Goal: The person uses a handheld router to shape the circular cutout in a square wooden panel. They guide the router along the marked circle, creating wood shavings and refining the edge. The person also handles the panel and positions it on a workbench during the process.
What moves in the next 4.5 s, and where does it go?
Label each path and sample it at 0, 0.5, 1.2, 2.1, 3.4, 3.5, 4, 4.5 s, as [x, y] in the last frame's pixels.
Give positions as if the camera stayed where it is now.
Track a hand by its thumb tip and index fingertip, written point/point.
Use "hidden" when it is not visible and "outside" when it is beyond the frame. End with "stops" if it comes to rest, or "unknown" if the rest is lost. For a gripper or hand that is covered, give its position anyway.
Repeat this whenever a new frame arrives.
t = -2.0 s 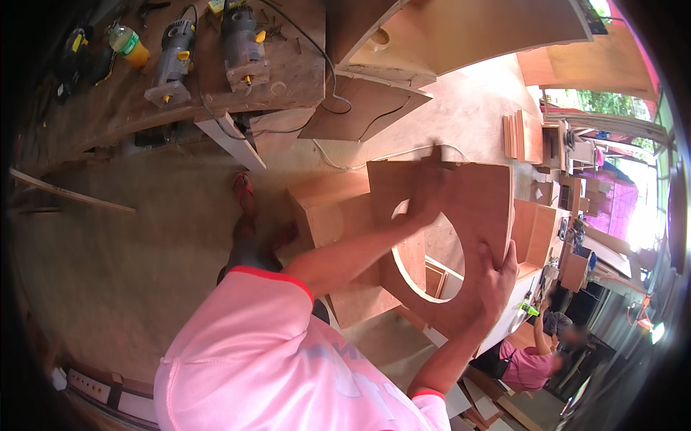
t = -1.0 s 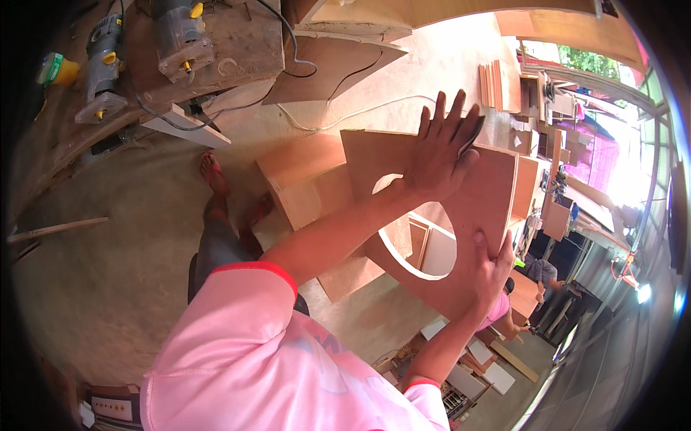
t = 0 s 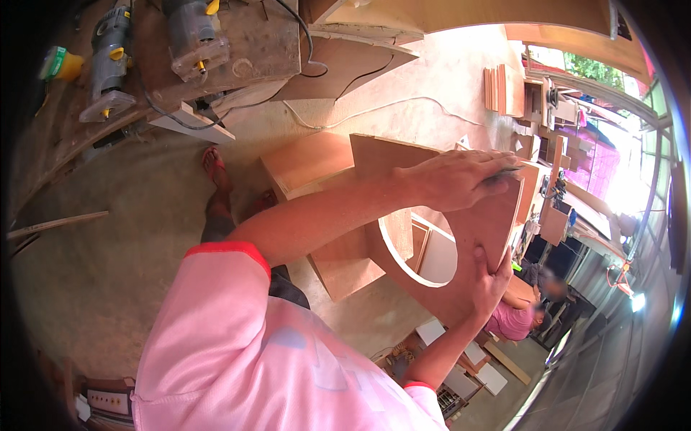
square plywood panel with circular cutout: [432, 233] [431, 233] [431, 235] [433, 231] [434, 232] [437, 232] [449, 233] [455, 242]
dark folded sandpaper: [501, 175] [408, 145] [444, 154] [445, 170] [405, 141] [408, 145] [419, 139] [404, 135]
left hand: [487, 177]/[503, 158] [419, 156]/[430, 141] [433, 167]/[455, 156] [419, 178]/[448, 147] [393, 144]/[409, 131] [402, 149]/[416, 136] [423, 150]/[427, 143] [401, 141]/[410, 129]
right hand: [481, 247]/[491, 240] [483, 247]/[494, 238] [484, 248]/[496, 242] [484, 248]/[496, 239] [479, 243]/[489, 238] [478, 244]/[488, 238] [469, 238]/[485, 235] [473, 235]/[485, 234]

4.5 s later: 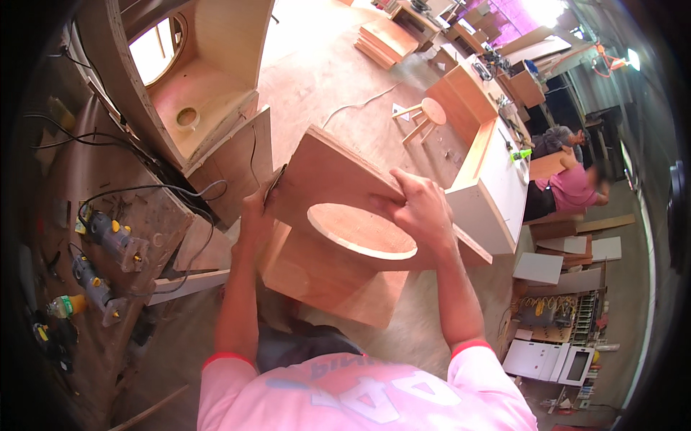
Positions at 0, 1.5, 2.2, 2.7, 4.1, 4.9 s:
dark folded sandpaper: [274, 183] [282, 185] [299, 195] [284, 184] [283, 187] [289, 186]
left hand: [275, 189]/[275, 175] [291, 186]/[280, 162] [293, 203]/[299, 170] [292, 189]/[284, 154] [294, 179]/[275, 157] [294, 195]/[284, 175]
right hand: [371, 198]/[391, 183] [380, 194]/[390, 176] [381, 192]/[388, 175] [377, 194]/[390, 175] [381, 187]/[391, 174] [390, 186]/[400, 170]

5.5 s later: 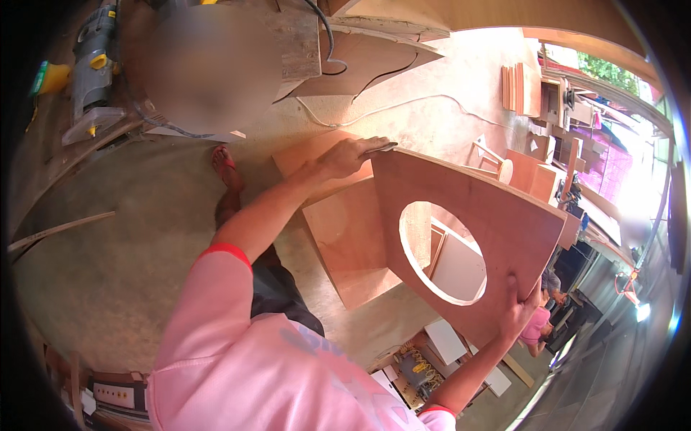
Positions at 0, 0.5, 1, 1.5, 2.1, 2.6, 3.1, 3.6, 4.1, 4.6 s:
dark folded sandpaper: [380, 148] [352, 137] [391, 151] [363, 135] [367, 133] [398, 156] [367, 148] [372, 148] [392, 165] [404, 156]
left hand: [386, 153]/[403, 140] [342, 140]/[353, 129] [386, 160]/[403, 146] [352, 143]/[369, 130] [359, 142]/[376, 127] [377, 157]/[400, 141] [373, 160]/[367, 137] [379, 151]/[372, 133] [377, 169]/[385, 136] [378, 156]/[395, 135]
right hand: [514, 275]/[529, 262] [516, 283]/[531, 272] [519, 290]/[529, 279] [516, 287]/[532, 276] [518, 288]/[530, 279] [518, 289]/[531, 278] [516, 285]/[532, 275] [519, 280]/[539, 267] [522, 276]/[542, 260] [523, 275]/[544, 259]

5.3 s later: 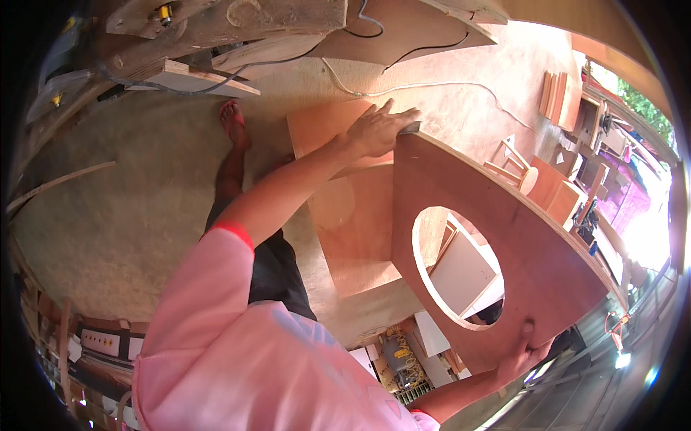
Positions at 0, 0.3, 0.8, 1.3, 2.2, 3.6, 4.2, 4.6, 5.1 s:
square plywood panel with circular cutout: [471, 264] [471, 263] [470, 263] [472, 275] [470, 300] [447, 257] [449, 274] [452, 278] [416, 307]
dark folded sandpaper: [410, 128] [408, 127] [376, 107] [468, 161] [645, 158] [410, 168] [396, 125] [313, 104] [99, 169]
left hand: [395, 137]/[428, 116] [389, 134]/[420, 105] [357, 115]/[379, 97] [448, 160]/[482, 148] [627, 183]/[634, 162] [397, 173]/[429, 158] [385, 135]/[395, 131] [309, 120]/[315, 116] [109, 172]/[95, 159]
right hand: [530, 324]/[553, 310] [529, 325]/[543, 311] [528, 325]/[545, 309] [521, 313]/[534, 306] [534, 295]/[546, 278] [466, 353]/[468, 338] [459, 377]/[460, 366] [430, 359]/[442, 348] [401, 351]/[414, 335]

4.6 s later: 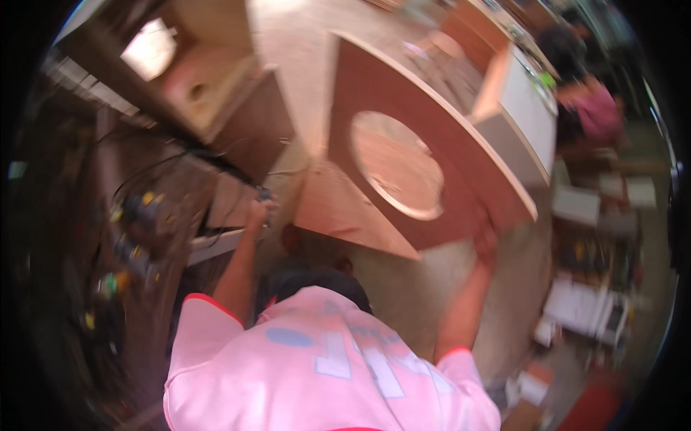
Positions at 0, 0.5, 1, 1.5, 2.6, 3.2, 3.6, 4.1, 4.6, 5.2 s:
square plywood panel with circular cutout: [402, 159] [397, 186] [396, 182] [390, 295] [403, 226] [399, 257] [371, 216] [371, 208] [372, 229] [376, 192]
dark folded sandpaper: [265, 197] [212, 325] [239, 295] hidden hidden hidden hidden hidden hidden hidden
left hand: [271, 203]/[273, 199] [217, 320]/[206, 324] [237, 296]/[226, 288] [323, 327]/[314, 312] [351, 275]/[344, 261] [345, 324]/[329, 311] [325, 281]/[308, 272] [328, 274]/[314, 272] [323, 275]/[318, 281] [319, 236]/[308, 243]
right hand: [483, 214]/[487, 196] [453, 235]/[455, 216] [458, 224]/[446, 210] [434, 331]/[430, 318] [450, 258]/[443, 252] [448, 292]/[441, 281] [426, 244]/[420, 235] [425, 248]/[419, 239] [428, 245]/[432, 247] [425, 229]/[434, 230]

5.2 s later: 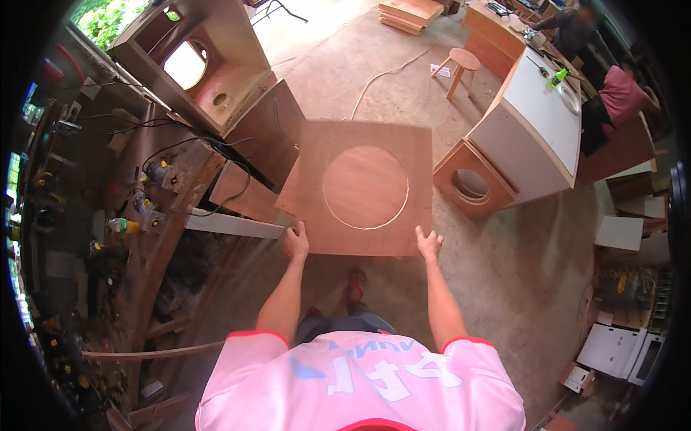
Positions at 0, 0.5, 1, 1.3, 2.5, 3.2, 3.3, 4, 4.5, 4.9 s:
slim gray and yellow handheld router: [145, 209] [145, 209] [145, 209] [145, 209] [145, 209] [151, 211] [151, 212] [178, 242] [286, 234] [329, 211]
left hand: [300, 222]/[294, 231] [302, 232]/[302, 241] [301, 220]/[297, 219] [271, 209]/[271, 210] [174, 164]/[181, 178] [157, 207]/[165, 220] [159, 206]/[165, 218] [184, 247]/[199, 232] [286, 226]/[301, 222] [336, 210]/[341, 201]
right hand: [417, 230]/[431, 235] [404, 249]/[418, 246] [401, 255]/[416, 252] [401, 256]/[417, 259] [388, 278]/[393, 284] [376, 270]/[380, 274] [376, 265]/[381, 268] [387, 263]/[390, 262] [398, 238]/[400, 229] [327, 186]/[343, 173]

